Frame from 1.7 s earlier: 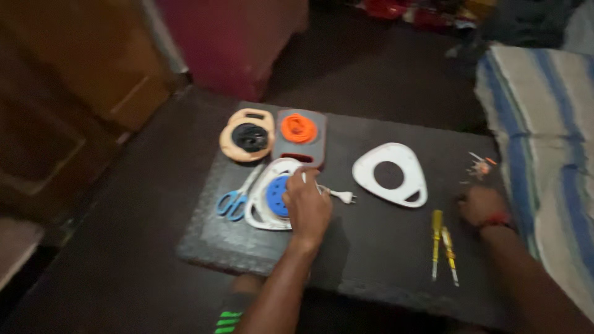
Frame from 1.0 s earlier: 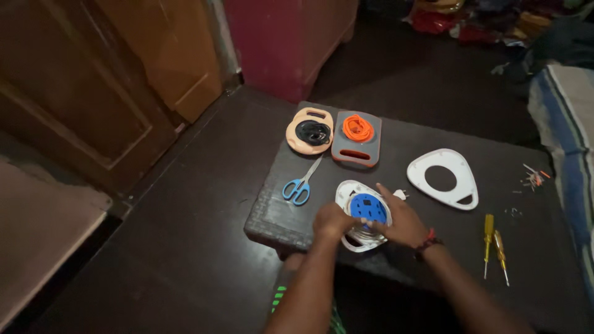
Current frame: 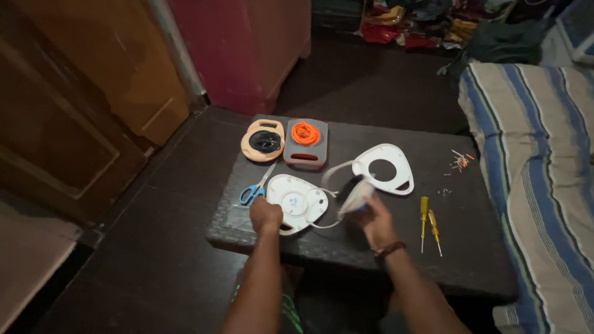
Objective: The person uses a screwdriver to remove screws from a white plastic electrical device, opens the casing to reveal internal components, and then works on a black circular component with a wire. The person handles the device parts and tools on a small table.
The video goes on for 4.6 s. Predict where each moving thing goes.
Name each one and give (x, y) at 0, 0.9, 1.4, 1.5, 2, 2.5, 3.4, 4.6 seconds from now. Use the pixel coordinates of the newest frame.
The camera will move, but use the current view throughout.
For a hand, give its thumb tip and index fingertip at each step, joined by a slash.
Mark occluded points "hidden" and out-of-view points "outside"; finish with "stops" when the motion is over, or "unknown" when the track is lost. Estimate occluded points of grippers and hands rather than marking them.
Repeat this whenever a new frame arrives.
blue and black socket spool: (355, 197) (386, 213) (402, 205) (388, 206) (397, 220) (417, 218) (399, 231) hidden
white power cord with plug: (329, 193) (361, 228) (346, 221) (345, 220) (342, 217) (351, 223) (337, 221) (339, 221)
left hand: (273, 206)/(263, 200) (357, 224)/(355, 220) (384, 235)/(363, 190) (393, 236)/(364, 195) (308, 204)/(305, 192) (342, 208)/(325, 186) (274, 197)/(272, 191) (323, 248)/(321, 241)
right hand: (367, 195)/(359, 186) (389, 223)/(393, 196) (419, 204)/(407, 198) (401, 205)/(403, 197) (413, 216)/(408, 207) (437, 211)/(419, 210) (432, 210)/(420, 204) (366, 230)/(368, 212)

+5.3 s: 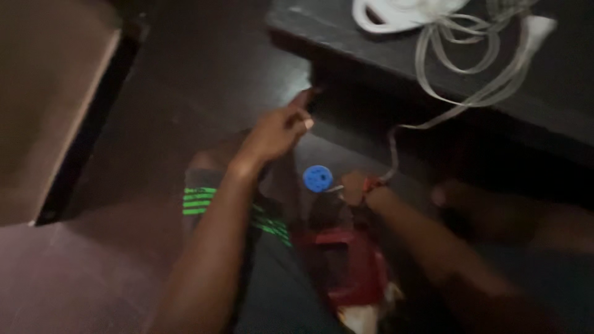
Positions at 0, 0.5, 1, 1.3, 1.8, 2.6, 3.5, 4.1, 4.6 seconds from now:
blue and black socket spool: (317, 178) (319, 166) (320, 152) (439, 100) outside outside outside outside outside
white power cord with plug: (464, 60) (398, 143) (438, 79) (472, 44) (543, 34) (549, 57) outside (548, 17) (525, 38)
left hand: (311, 127)/(306, 120) (288, 128)/(287, 126) (293, 114)/(294, 113) (365, 154)/(360, 155) (417, 151)/(407, 157) (470, 245)/(438, 232) (555, 123)/(544, 70) (518, 96)/(507, 53) outside
right hand: (343, 193)/(342, 190) (296, 177)/(293, 167) (330, 157)/(323, 143) (460, 111)/(430, 109) outside outside outside outside outside

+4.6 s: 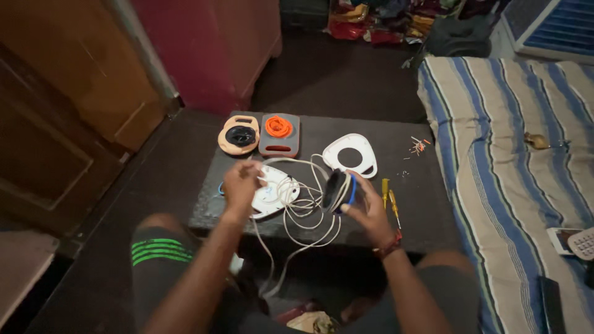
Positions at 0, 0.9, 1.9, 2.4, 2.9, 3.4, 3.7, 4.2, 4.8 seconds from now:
blue and black socket spool: (340, 191) (346, 205) (321, 186) (303, 166) (295, 165) (326, 186) (327, 193) (331, 210) (322, 212)
white power cord with plug: (299, 204) (303, 198) (290, 198) (322, 208) (322, 210) (296, 195) stops
yellow screwdriver: (385, 193) (385, 193) (385, 193) (385, 193) (377, 192) (399, 180) (404, 188) (389, 178) (383, 178)
left hand: (258, 166)/(259, 164) (343, 222)/(337, 205) (321, 189)/(315, 182) (282, 164)/(314, 165) (275, 163)/(313, 165) (317, 203)/(318, 170) (318, 193)/(320, 177) (308, 195)/(328, 196) (302, 201)/(317, 199)
right hand: (341, 205)/(346, 171) (353, 199)/(355, 195) (332, 192)/(339, 177) (386, 204)/(382, 200) (377, 209)/(380, 210) (372, 189)/(379, 181) (390, 178)/(380, 179) (372, 183)/(380, 171) (380, 185)/(380, 184)

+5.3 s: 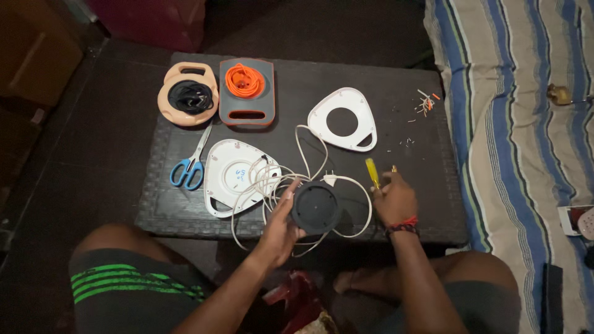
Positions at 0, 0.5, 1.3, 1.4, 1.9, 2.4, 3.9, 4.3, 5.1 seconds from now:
blue and black socket spool: (316, 208) (313, 207) (324, 225) (323, 224) (320, 215) (331, 243) (330, 256) (330, 243) (317, 228)
amber tester screwdriver: (394, 172) (402, 174) (407, 186) (403, 188) (374, 197) (390, 219) (407, 211) (417, 217) (342, 239)
left hand: (287, 196)/(300, 183) (279, 192)/(308, 191) (291, 201)/(321, 205) (289, 201)/(320, 205) (291, 204)/(321, 203) (301, 222)/(343, 214) (306, 220)/(351, 223) (304, 218)/(341, 214) (293, 205)/(320, 206)
right hand: (374, 189)/(384, 176) (402, 183)/(407, 183) (392, 188)/(402, 177) (389, 191)/(396, 180) (364, 203)/(372, 181) (388, 224)/(391, 209) (409, 197)/(395, 195) (410, 213)/(410, 198) (330, 243)/(343, 218)

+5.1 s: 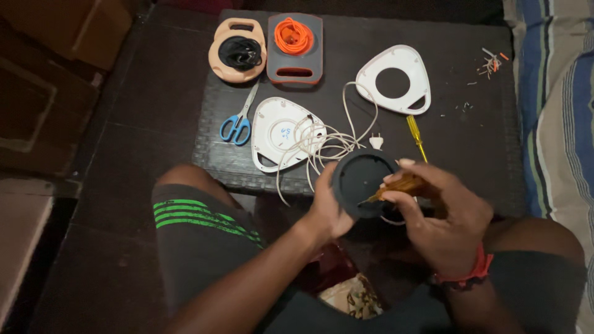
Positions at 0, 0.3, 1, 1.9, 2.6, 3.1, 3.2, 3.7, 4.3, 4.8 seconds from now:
blue and black socket spool: (365, 184) (361, 178) (361, 174) (345, 196) (361, 174) stops
amber tester screwdriver: (397, 187) (393, 193) (374, 222) (353, 294) (411, 213) (405, 206) (406, 208) (403, 204) (400, 205) (407, 206)
left hand: (341, 160)/(369, 161) (335, 159)/(366, 159) (333, 157)/(365, 156) (317, 160)/(357, 164) (337, 152)/(365, 150) (337, 146)/(361, 145) (341, 148)/(363, 148) (344, 153)/(371, 152) stops
right hand: (389, 186)/(407, 158) (388, 193)/(399, 169) (371, 223)/(378, 203) (375, 293)/(355, 271) (430, 205)/(444, 181) (422, 210)/(416, 192) (420, 214)/(412, 191) (411, 199)/(418, 182) (406, 200)/(412, 178) (415, 208)/(419, 179)

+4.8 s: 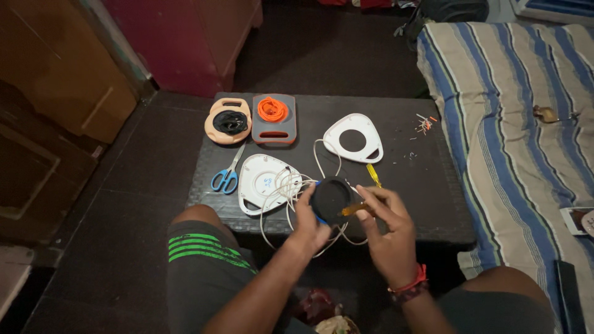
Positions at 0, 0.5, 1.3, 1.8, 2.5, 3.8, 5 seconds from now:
right hand: (360, 210)/(360, 189) (361, 208)/(352, 195) (361, 210)/(359, 194) (361, 213)/(363, 197) (364, 210)/(367, 193) (367, 211)/(363, 195) (364, 212)/(374, 189)

